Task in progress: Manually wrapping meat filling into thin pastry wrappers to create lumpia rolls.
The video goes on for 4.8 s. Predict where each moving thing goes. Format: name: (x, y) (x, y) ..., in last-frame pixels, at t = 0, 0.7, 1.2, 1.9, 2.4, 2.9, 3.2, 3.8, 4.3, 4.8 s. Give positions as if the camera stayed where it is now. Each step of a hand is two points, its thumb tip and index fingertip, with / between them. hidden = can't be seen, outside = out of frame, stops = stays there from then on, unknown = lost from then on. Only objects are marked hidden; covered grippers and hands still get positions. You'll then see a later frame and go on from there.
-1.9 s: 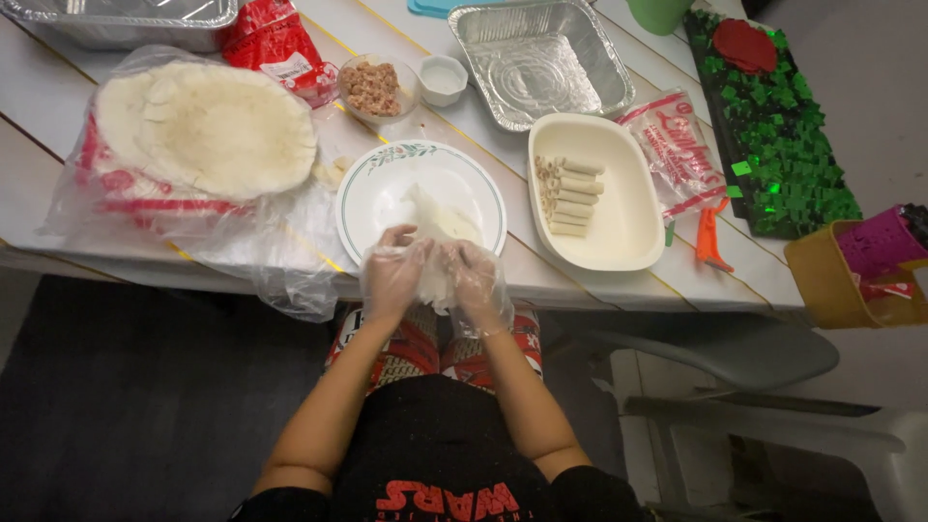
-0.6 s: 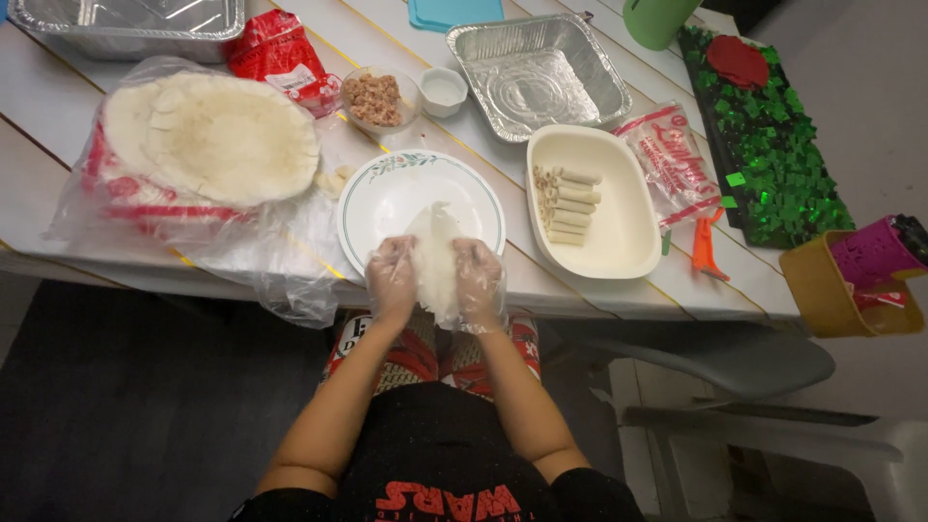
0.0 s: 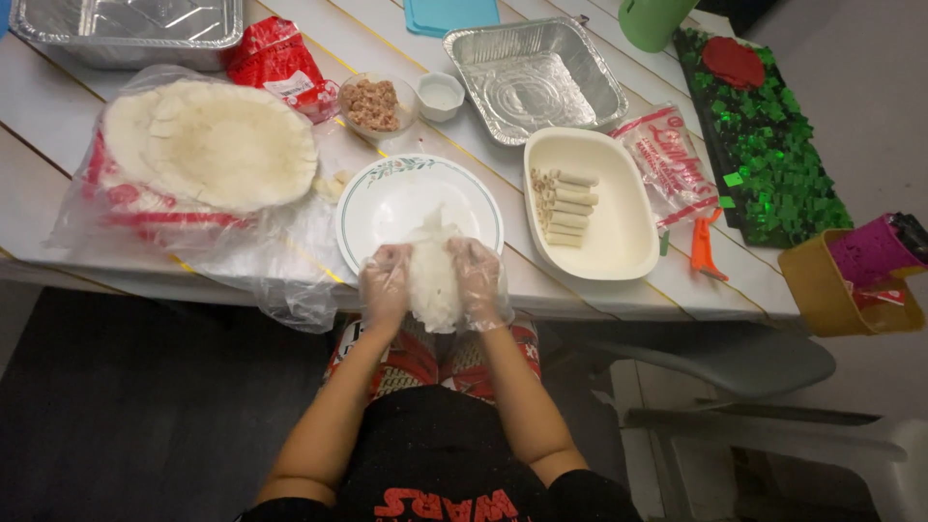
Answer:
thin white lumpia wrapper: (434, 274) (436, 281) (436, 279) (439, 283) (436, 275) (438, 273) (440, 284) (435, 284) (437, 295) (442, 287)
left hand: (408, 250)/(412, 252) (427, 251)/(421, 245) (425, 244)/(429, 248) (426, 256)/(433, 259) (421, 250)/(423, 251) (424, 250)/(426, 255) (435, 265)/(434, 263) (414, 255)/(420, 259) (435, 262)/(440, 259) (423, 256)/(429, 254)
right hand: (450, 250)/(446, 254) (437, 243)/(447, 245) (435, 241)/(448, 240) (429, 249)/(432, 244) (447, 239)/(448, 249) (451, 246)/(448, 252) (431, 247)/(437, 248) (456, 245)/(449, 246) (425, 262)/(433, 247) (463, 249)/(460, 256)

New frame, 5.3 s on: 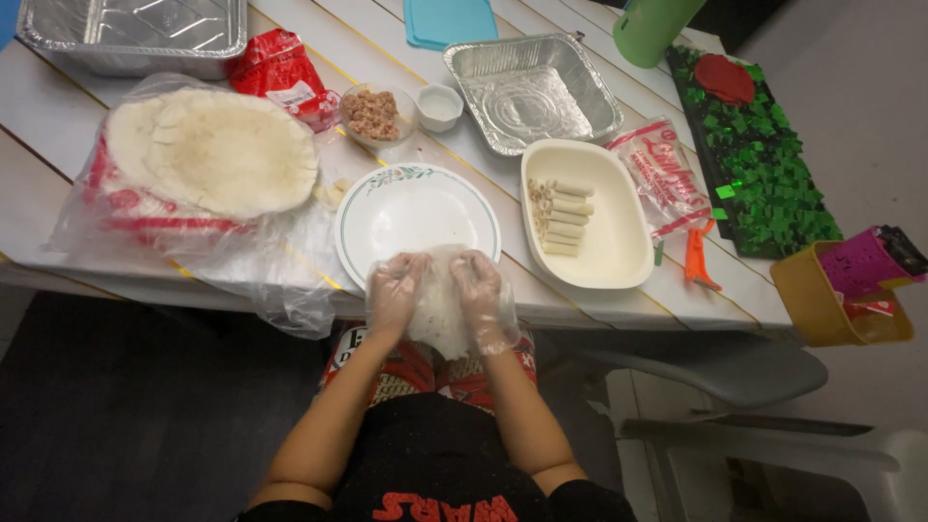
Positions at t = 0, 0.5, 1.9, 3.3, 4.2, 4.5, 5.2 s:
thin white lumpia wrapper: (439, 302) (440, 294) (436, 305) (432, 297) (424, 283) (432, 286) (439, 282)
left hand: (427, 257)/(432, 265) (414, 261)/(424, 264) (426, 261)/(427, 269) (419, 256)/(415, 265) (395, 265)/(396, 266) (392, 274)/(403, 261) (423, 267)/(415, 266)
right hand: (443, 272)/(449, 267) (460, 257)/(463, 268) (451, 256)/(447, 263) (440, 264)/(449, 275) (447, 264)/(447, 267) (464, 262)/(463, 265) (460, 263)/(462, 267)

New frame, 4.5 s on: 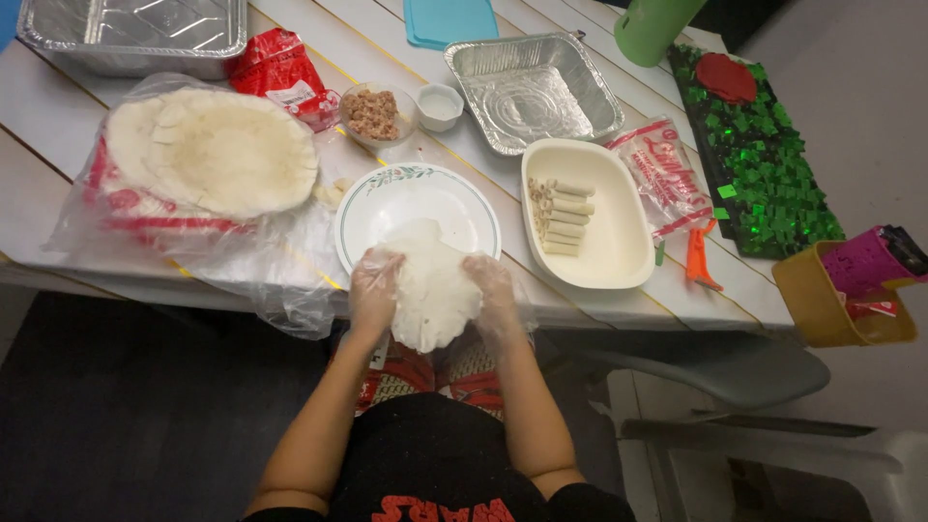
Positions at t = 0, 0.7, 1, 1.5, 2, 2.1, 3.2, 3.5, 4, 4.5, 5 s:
thin white lumpia wrapper: (431, 286) (438, 282) (434, 285) (432, 287) (427, 292) (427, 292) (440, 294) (438, 290) (439, 298) (437, 303) (434, 291)
left hand: (391, 274)/(402, 261) (422, 266)/(414, 265) (413, 265)/(411, 266) (398, 258)/(401, 267) (427, 272)/(422, 279) (425, 271)/(423, 278) (436, 278)/(431, 276) (433, 264)/(422, 278) (432, 271)/(432, 276) (436, 289)/(434, 292) (411, 277)/(409, 276)
right hand: (463, 261)/(462, 265) (459, 263)/(461, 266) (456, 266)/(448, 264) (461, 260)/(477, 271) (433, 279)/(446, 263) (435, 277)/(447, 261) (440, 264)/(459, 273) (440, 267)/(457, 268) (455, 264)/(464, 267) (451, 265)/(445, 262) (460, 270)/(463, 277)

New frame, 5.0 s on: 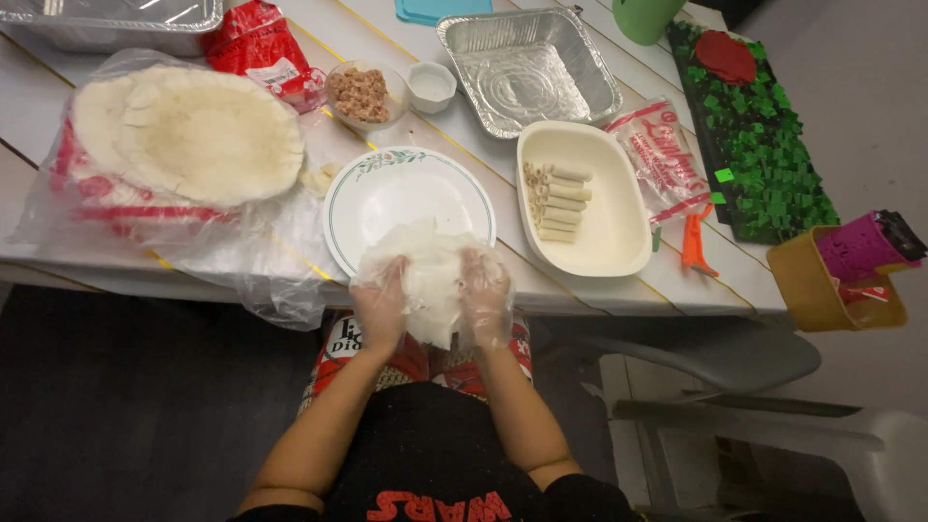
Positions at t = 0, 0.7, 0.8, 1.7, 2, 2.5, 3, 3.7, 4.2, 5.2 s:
thin white lumpia wrapper: (431, 281) (430, 284) (428, 277) (433, 283) (432, 284) (431, 292) (432, 291) (428, 300) stops
left hand: (407, 267)/(404, 266) (428, 278)/(423, 277) (416, 276)/(412, 267) (425, 265)/(416, 269) (419, 264)/(416, 265) (424, 264)/(417, 276) (413, 263)/(410, 275) (442, 274)/(432, 277) (437, 276)/(421, 278) (437, 287)/(423, 276)
right hand: (457, 260)/(460, 267) (431, 261)/(447, 277) (447, 259)/(453, 261) (451, 249)/(461, 273) (467, 253)/(466, 270) (453, 278)/(467, 262) (464, 282)/(471, 260) (428, 275)/(444, 250) (436, 266)/(452, 252) (434, 274)/(440, 265)

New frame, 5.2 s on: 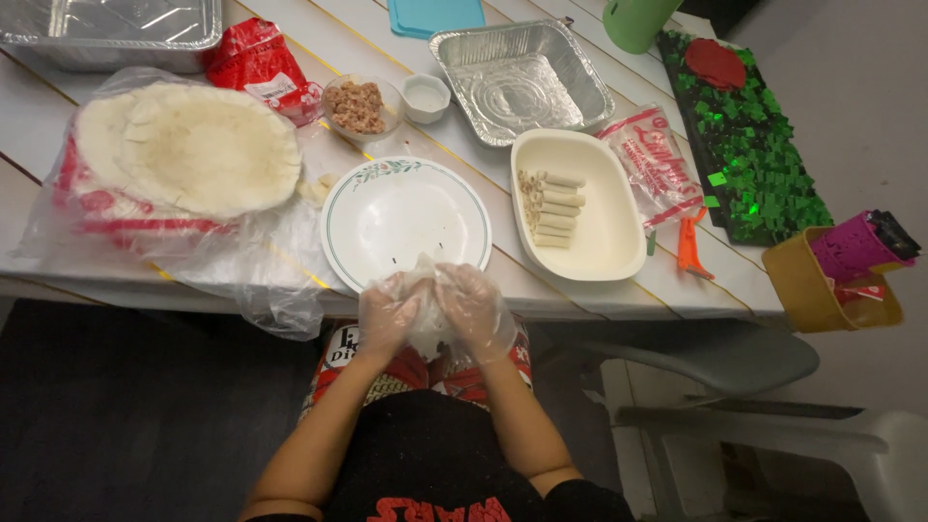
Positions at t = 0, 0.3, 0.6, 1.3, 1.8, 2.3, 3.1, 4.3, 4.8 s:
left hand: (434, 296)/(420, 286) (428, 292)/(421, 290) (422, 284)/(416, 291) (427, 291)/(423, 281) (427, 286)/(423, 280) (423, 284)/(421, 279) (423, 297)/(423, 283) (421, 278)/(421, 277) (407, 272)/(409, 271)
right hand: (431, 283)/(436, 275) (446, 275)/(444, 277) (452, 271)/(451, 274) (438, 290)/(441, 285) (450, 275)/(450, 273) (452, 271)/(453, 274) (434, 281)/(437, 283) (456, 266)/(454, 272) (473, 261)/(465, 271)

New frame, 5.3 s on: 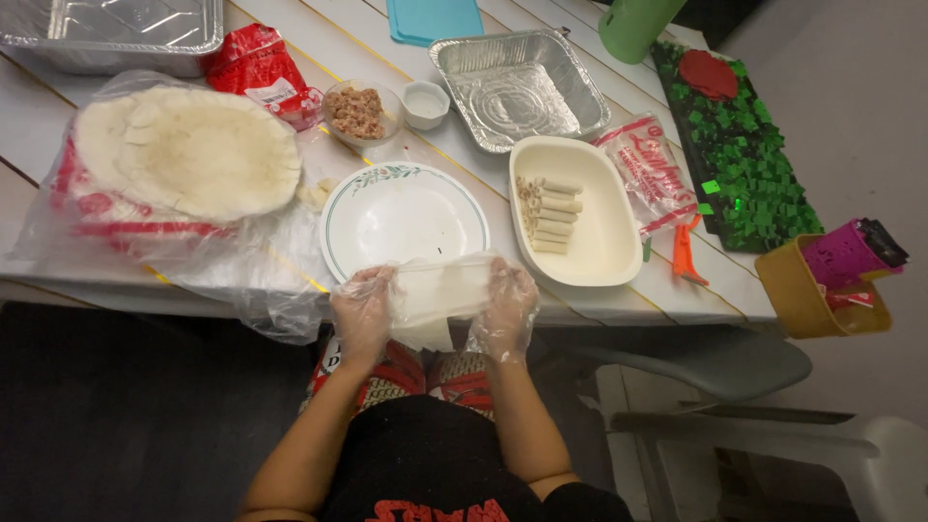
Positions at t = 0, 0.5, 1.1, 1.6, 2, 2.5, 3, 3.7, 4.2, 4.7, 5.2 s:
thin white lumpia wrapper: (423, 303) (413, 303) (402, 298) (363, 306) (366, 310) (409, 304) (437, 281) (417, 267) (408, 247) stops
thin white lumpia wrapper: (467, 284) (481, 280) (504, 276) (473, 220) (513, 112) (525, 125) stops
left hand: (395, 269)/(396, 267) (380, 267)/(379, 264) (348, 266)/(348, 263) (348, 266)/(347, 265) (363, 266)/(361, 261) (411, 260)/(407, 253) (404, 285)/(396, 259) (390, 228)/(387, 217) (383, 195)/(385, 174) (377, 219)/(372, 200) (329, 190)/(328, 183)
right hand: (490, 262)/(481, 273) (524, 262)/(512, 270) (559, 259)/(551, 268) (558, 128)/(556, 134) (523, 85)/(549, 95) (442, 287)/(425, 269) (479, 237)/(473, 261) (463, 235)/(458, 223) (444, 210)/(444, 205) (450, 204)/(476, 186) (415, 127)/(408, 121)

